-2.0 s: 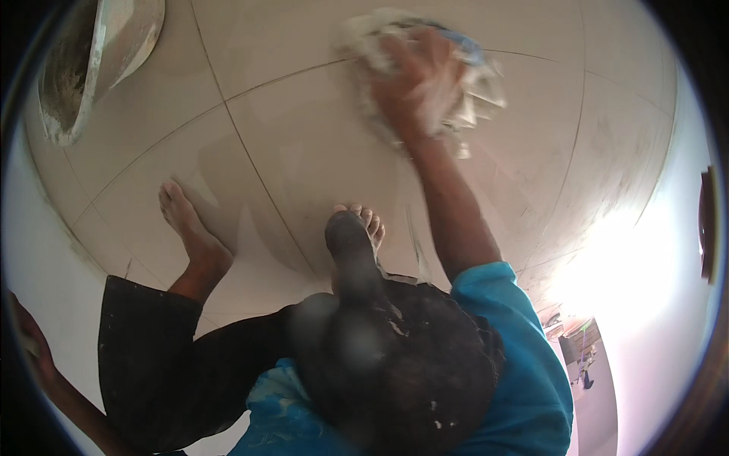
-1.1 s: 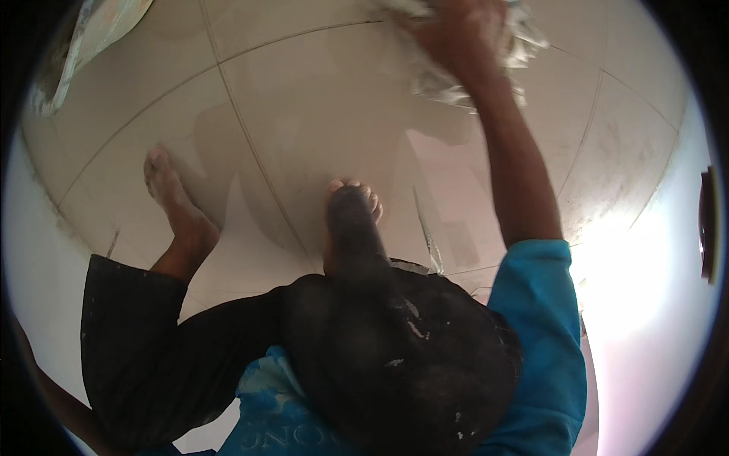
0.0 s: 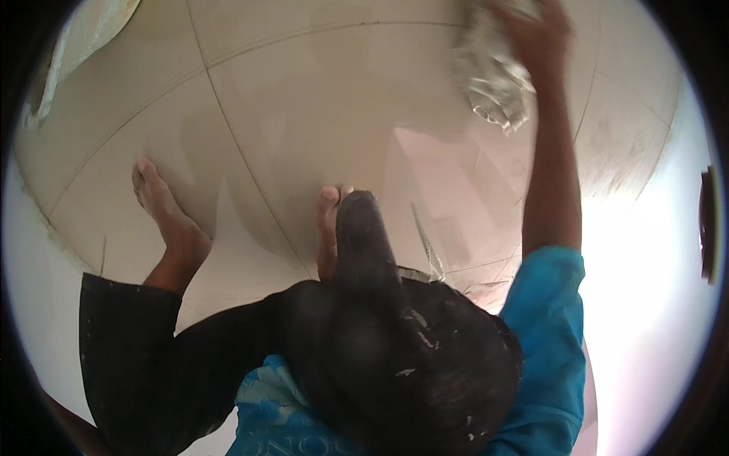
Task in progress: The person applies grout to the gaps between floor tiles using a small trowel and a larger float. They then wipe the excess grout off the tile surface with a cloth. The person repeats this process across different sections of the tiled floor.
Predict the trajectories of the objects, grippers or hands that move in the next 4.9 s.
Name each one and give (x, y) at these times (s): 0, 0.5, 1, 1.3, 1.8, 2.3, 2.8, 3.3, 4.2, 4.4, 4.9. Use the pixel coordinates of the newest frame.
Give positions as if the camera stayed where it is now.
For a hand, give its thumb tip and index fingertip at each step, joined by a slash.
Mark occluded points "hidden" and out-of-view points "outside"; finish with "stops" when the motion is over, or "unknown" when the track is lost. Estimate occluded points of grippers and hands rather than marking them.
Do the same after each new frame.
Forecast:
white and blue rag: (498, 63) (257, 85) (642, 176) (344, 122) (585, 253) (481, 162) (457, 279) (513, 256) (470, 222) (297, 258) (250, 264)
left hand: (153, 173)/(149, 158) (175, 201)/(148, 179) unknown
right hand: outside (223, 129)/(210, 103) (640, 164)/(643, 171) (321, 98)/(327, 64) (590, 239)/(599, 240) (471, 164)/(487, 154) (445, 278)/(464, 277) (526, 256)/(534, 257) (494, 226)/(498, 229) (312, 260)/(308, 263) (262, 252)/(271, 263)

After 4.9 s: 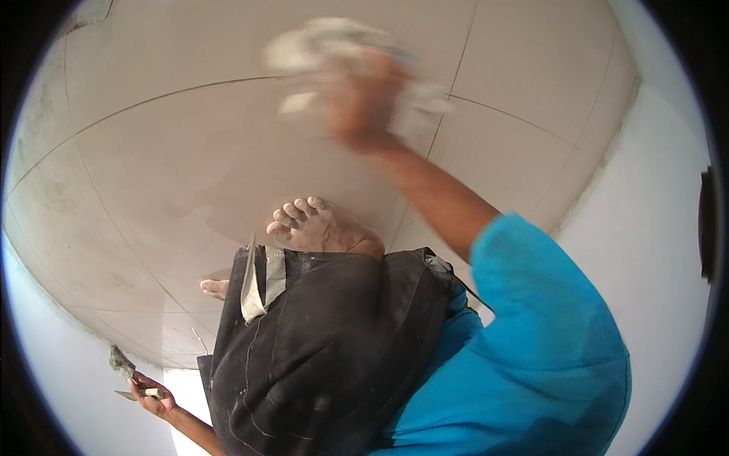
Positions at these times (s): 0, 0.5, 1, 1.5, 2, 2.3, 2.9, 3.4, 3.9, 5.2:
white and blue rag: (351, 74) (332, 88) (381, 89) (411, 113) (115, 111) (415, 95) (289, 130) (505, 135) (405, 116) (386, 260)
metal putty knife: (133, 394) (121, 392) (115, 391) (121, 396) (103, 387) (90, 378) (84, 373) (89, 383) (96, 399) (35, 252)
rectangular rubber grout float: (121, 364) (108, 361) (101, 357) (109, 364) (86, 350) (79, 335) (66, 334) (75, 345) (78, 371) (34, 200)
left hand: (129, 380)/(130, 373) (122, 382)/(118, 373) (113, 378)/(111, 370) (117, 382)/(116, 375) (101, 374)/(99, 365) (89, 364)/(88, 356) (79, 358)/(78, 348) (86, 369)/(83, 357) (86, 393)/(79, 372) (38, 237)/(36, 219)
right hand: (320, 88)/(321, 58) (312, 120)/(292, 103) (335, 113)/(306, 98) (371, 134)/(365, 102) (105, 147)/(90, 133) (402, 101)/(416, 77) (240, 150)/(254, 115) (548, 149)/(542, 135) (410, 61)/(459, 37) (385, 246)/(399, 254)

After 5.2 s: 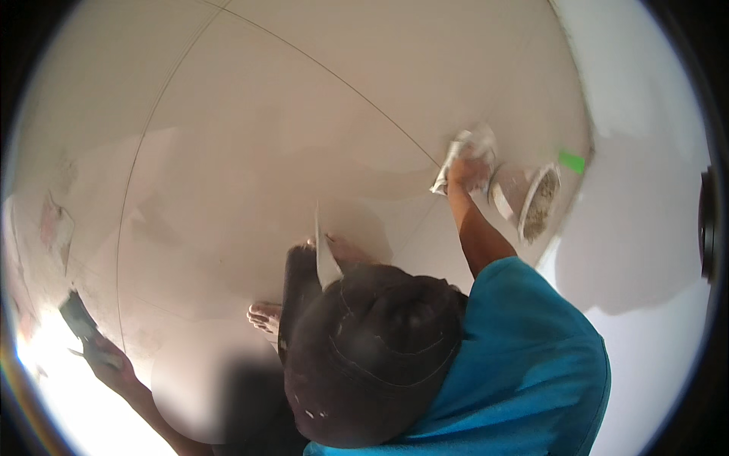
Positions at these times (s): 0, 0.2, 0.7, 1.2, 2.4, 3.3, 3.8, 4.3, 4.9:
white and blue rag: (467, 160) (375, 72) (356, 69) (138, 190) (148, 202) stops
metal putty knife: (93, 356) (96, 380) (82, 373) (57, 350) (88, 394) (87, 350) (78, 344) (80, 354) (86, 362)
rectangular rubber grout float: (77, 316) (80, 340) (70, 333) (45, 305) (338, 10) (311, 11) (367, 55) (355, 45) (321, 52)
left hand: (91, 342)/(87, 331) (91, 357)/(87, 350) (83, 357)/(78, 347) (59, 331)/(58, 323) (106, 384)/(100, 379) (107, 352)/(103, 342) (98, 342)/(96, 333) (98, 349)/(95, 341) (96, 355)/(95, 348)
right hand: (441, 138)/(468, 137) (335, 71)/(377, 56) (341, 82)/(364, 53) (126, 211)/(105, 189) (345, 25)/(341, 11) (331, 8)/(312, 2) (375, 79)/(374, 61) (350, 54)/(360, 55) (344, 47)/(331, 48)

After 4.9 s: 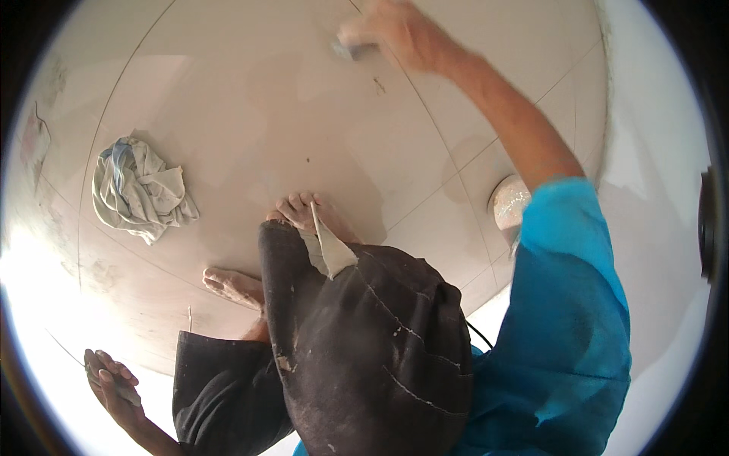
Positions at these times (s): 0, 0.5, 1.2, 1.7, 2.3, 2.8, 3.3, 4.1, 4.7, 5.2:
metal putty knife: (88, 368) (85, 353) (160, 148) (263, 86) (235, 103) (198, 104) (187, 94) (168, 103) (154, 113) (137, 122)
rectangular rubber grout float: (351, 48) (388, 71) (437, 108) (366, 24) outside (295, 4) outside (245, 7) (208, 13) outside
left hand: (97, 363)/(94, 350) (114, 359)/(112, 363) (158, 182)/(176, 167) (228, 135)/(246, 159) (201, 153)/(225, 166) (166, 151)/(209, 144) (164, 144)/(198, 142) (147, 156)/(183, 132) (134, 161)/(167, 155) (122, 171)/(163, 138)
right hand: (379, 47)/(363, 44) outside (445, 123)/(441, 101) (393, 61)/(389, 1) (384, 4)/outside (306, 37)/outside (247, 12)/outside (258, 46)/outside (228, 52)/(223, 18) (181, 8)/outside

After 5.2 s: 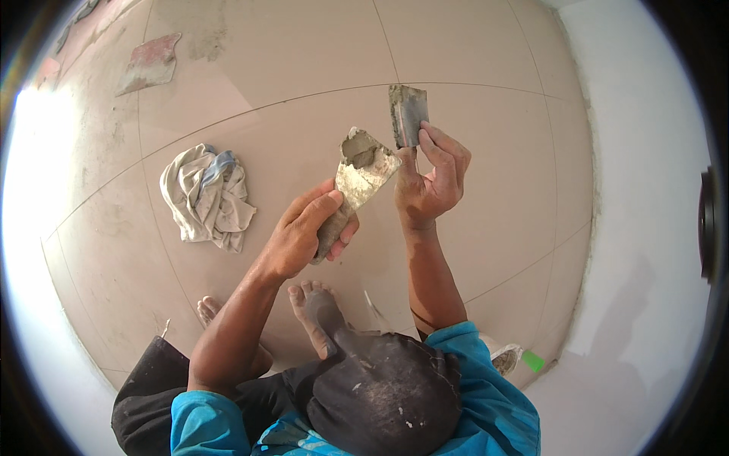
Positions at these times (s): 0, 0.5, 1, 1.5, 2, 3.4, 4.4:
white and blue rag: (206, 197) (206, 197) (206, 197) (198, 194) (504, 244) (429, 319) (144, 176)
metal putty knife: (359, 179) (324, 143) (206, 153) (32, 248) (49, 245) (47, 242) (57, 232)
rectangular rubber grout float: (408, 115) (381, 143) (268, 137) (62, 217) (81, 220) (72, 220) (88, 199)
left hand: (336, 193)/(359, 197) (301, 160)/(328, 167) (246, 168)/(229, 166) (54, 252)/(56, 259) (69, 255)/(68, 259) (65, 253)/(65, 256) (77, 237)/(81, 231)
right hand: (404, 146)/(417, 138) (393, 165)/(395, 159) (281, 162)/(289, 149) (182, 221)/(177, 183) (506, 249)/(509, 212) (406, 315)/(446, 311) (103, 236)/(108, 205)

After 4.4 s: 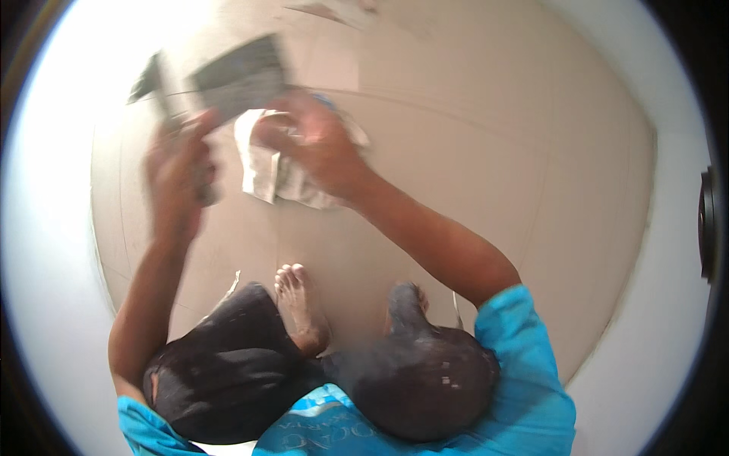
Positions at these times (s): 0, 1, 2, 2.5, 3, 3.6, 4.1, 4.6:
white and blue rag: (290, 157) (290, 157) (290, 157) (290, 157) (290, 157) (290, 157) (314, 113) (294, 134)
metal putty knife: (162, 103) outside (126, 90) (148, 141) (172, 165) (206, 125) (237, 115) (198, 139)
rectangular rubber grout float: (239, 80) outside (596, 52) (592, 132) (597, 139) (569, 141) (548, 120) (618, 184)
left hand: (199, 121)/(202, 117) outside (156, 121)/(159, 119) (176, 170)/(170, 146) (198, 195)/(193, 172) (242, 154)/(226, 137) (258, 144)/(243, 140) (232, 153)/(229, 156)
right hand: (261, 137)/(266, 102) outside (614, 60)/(593, 47) (592, 146)/(597, 135) (588, 146)/(592, 141) (579, 157)/(581, 142) (556, 130)/(560, 130) (609, 184)/(612, 188)

